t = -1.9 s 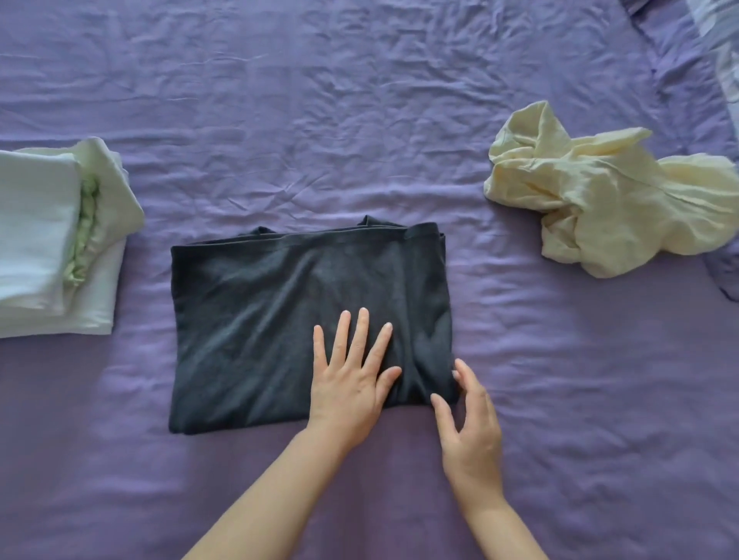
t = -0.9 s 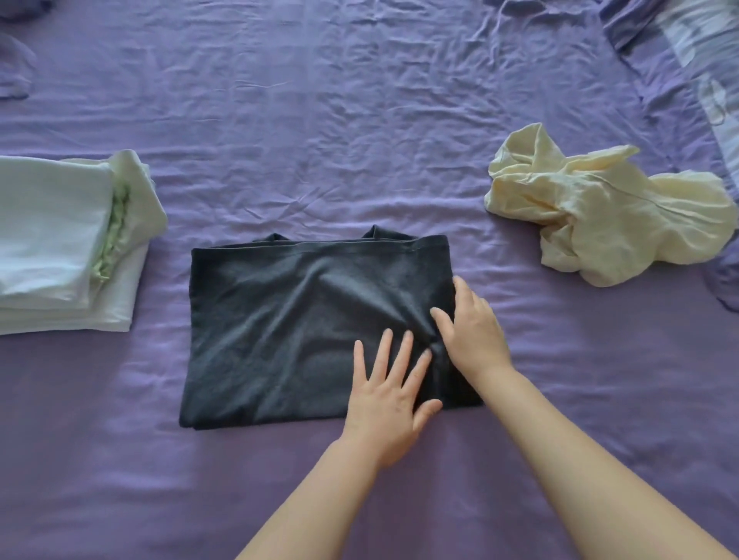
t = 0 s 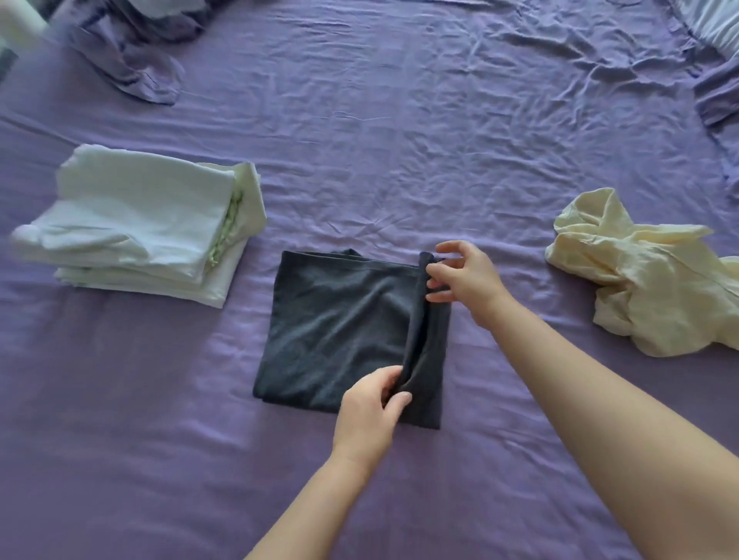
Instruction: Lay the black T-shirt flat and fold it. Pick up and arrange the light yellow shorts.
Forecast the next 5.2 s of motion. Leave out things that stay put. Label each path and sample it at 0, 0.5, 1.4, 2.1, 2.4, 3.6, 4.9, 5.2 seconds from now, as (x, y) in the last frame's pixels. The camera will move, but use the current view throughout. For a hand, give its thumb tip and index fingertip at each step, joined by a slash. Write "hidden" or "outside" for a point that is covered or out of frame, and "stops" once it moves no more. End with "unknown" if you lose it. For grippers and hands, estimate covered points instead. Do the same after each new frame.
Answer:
black T-shirt: (356, 335) (358, 338) (346, 336) (332, 326) (252, 244) (180, 228) (160, 206) (160, 206)
left hand: (405, 389)/(403, 364) (327, 383)/(327, 365) (287, 320)/(258, 303) (270, 266)/(270, 259) (118, 191)/(118, 183) (53, 242)/outside (490, 300)/(494, 269) (612, 294)/(615, 269)
right hand: (430, 268)/(434, 253) (370, 283)/(328, 282) (354, 337)/(372, 299) (362, 314)/(359, 306) (262, 202)/(261, 194) (195, 173)/(182, 144) (560, 302)/(576, 278) (689, 316)/(707, 291)

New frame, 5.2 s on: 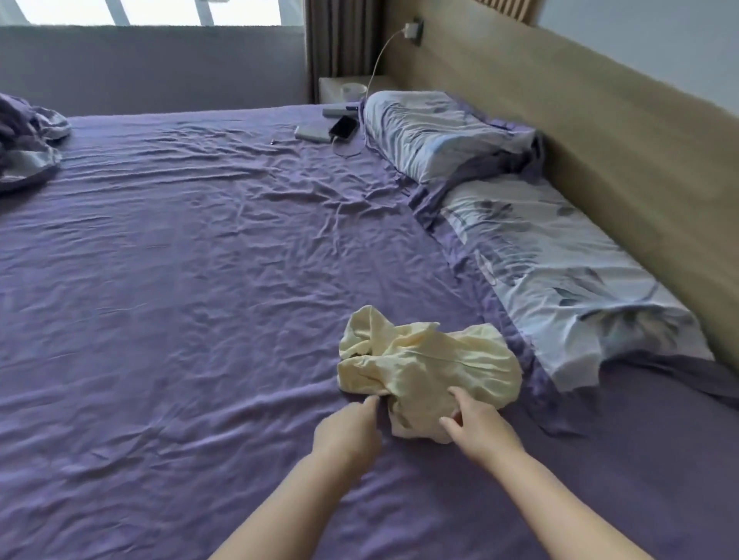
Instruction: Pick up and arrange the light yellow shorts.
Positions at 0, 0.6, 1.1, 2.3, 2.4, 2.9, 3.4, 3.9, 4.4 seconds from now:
light yellow shorts: (425, 369) (431, 374) (453, 460) hidden hidden hidden hidden hidden hidden
left hand: (375, 423)/(377, 391) (411, 393)/(406, 393) (366, 347)/(361, 348) unknown
right hand: (440, 411)/(448, 379) (474, 401)/(471, 398) (506, 338)/(500, 362) unknown

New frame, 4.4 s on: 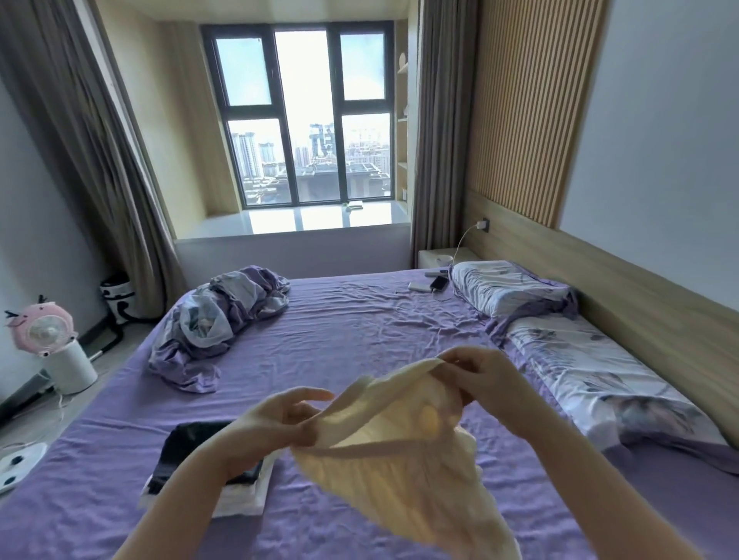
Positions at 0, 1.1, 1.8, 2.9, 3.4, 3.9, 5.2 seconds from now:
light yellow shorts: (404, 456) (391, 486) (408, 507) (399, 448) (360, 455) (427, 471) (372, 436)
left hand: (328, 438)/(337, 397) (339, 367)/(336, 359) (399, 390)/(397, 396) (290, 332)/(326, 348) (340, 324)/(353, 342) (415, 427)/(401, 359) (358, 308)/(362, 316)
right hand: (432, 367)/(430, 370) (451, 423)/(452, 423) (502, 480)/(492, 466) (514, 385)/(502, 368) (419, 389)/(418, 393) (411, 338)/(410, 342) (396, 377)/(415, 357)

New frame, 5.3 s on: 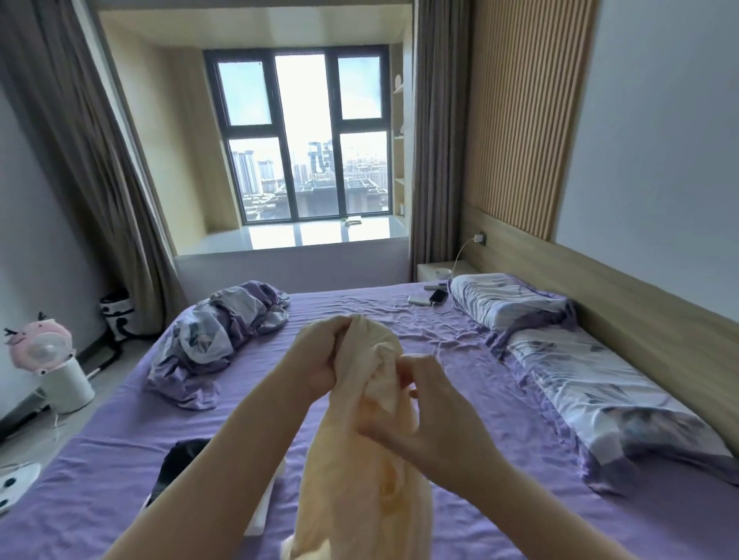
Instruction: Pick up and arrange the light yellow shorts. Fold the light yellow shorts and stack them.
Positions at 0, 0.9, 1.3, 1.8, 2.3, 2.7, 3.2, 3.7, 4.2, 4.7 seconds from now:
light yellow shorts: (360, 456) (439, 449) (387, 425) (428, 458) (408, 439) (387, 454) (400, 442) (392, 416) (391, 404) (400, 435)
left hand: (359, 319)/(360, 326) (429, 353)/(406, 353) (352, 309)/(334, 328) (419, 383)/(394, 389) (339, 310)/(317, 329) (412, 403)/(397, 321) (399, 312)/(398, 315) (287, 263)/(288, 277) (299, 336)/(328, 339) (310, 381)/(326, 385)
right hand: (364, 421)/(385, 379) (399, 312)/(419, 326) (458, 372)/(469, 365) (409, 300)/(409, 292) (438, 425)/(467, 437) (383, 325)/(380, 334) (409, 342)/(398, 342) (479, 357)/(469, 350) (479, 291)/(474, 292) (486, 308)/(485, 311)

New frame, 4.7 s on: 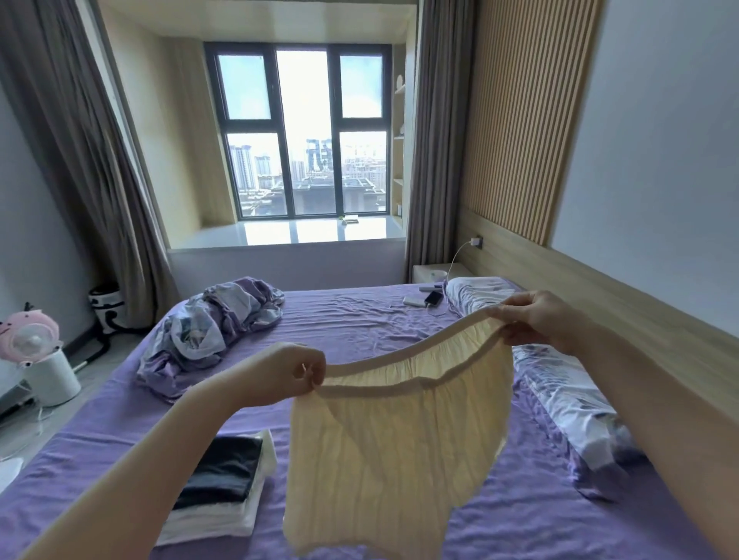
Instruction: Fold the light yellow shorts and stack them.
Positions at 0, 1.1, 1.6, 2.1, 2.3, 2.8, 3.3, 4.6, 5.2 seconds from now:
light yellow shorts: (398, 439) (395, 428) (400, 448) (409, 460) (412, 451) (411, 426) (415, 432) (369, 420) (406, 420)
left hand: (308, 381)/(325, 387) (297, 353)/(297, 352) (299, 369)/(301, 373) (300, 362)/(313, 378) (303, 365)/(307, 376) (298, 352)/(282, 346) (333, 331)/(328, 339) (352, 304)/(366, 315) (343, 318)/(350, 333)
right hand: (488, 312)/(487, 315) (496, 345)/(494, 338) (503, 355)/(504, 352) (499, 369)/(488, 359) (503, 357)/(499, 353) (509, 344)/(514, 340) (472, 335)/(473, 328) (423, 353)/(437, 360) (426, 340)/(427, 321)

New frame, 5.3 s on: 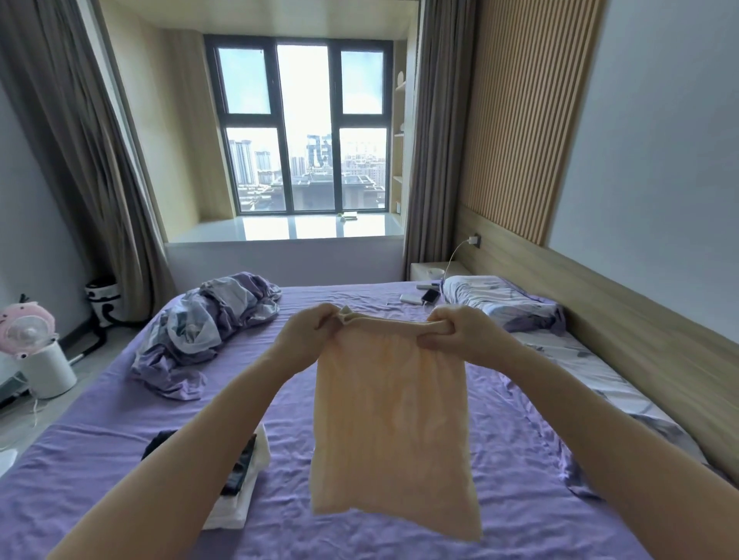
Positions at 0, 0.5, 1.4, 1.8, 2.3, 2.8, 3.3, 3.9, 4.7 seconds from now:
light yellow shorts: (393, 421) (395, 423) (380, 476) outside outside (380, 558) outside outside (273, 475)
left hand: (339, 316)/(343, 329) (335, 366)/(348, 366) (350, 523)/(345, 511) outside outside (338, 534)/(336, 538) outside/(369, 542) (342, 552)/(314, 540) (232, 465)/(226, 458)
right hand: (419, 340)/(426, 333) (421, 369)/(425, 366) (423, 516)/(414, 504) outside outside (399, 521)/(405, 529) (383, 559)/(382, 539) outside/(415, 519) (304, 455)/(303, 436)

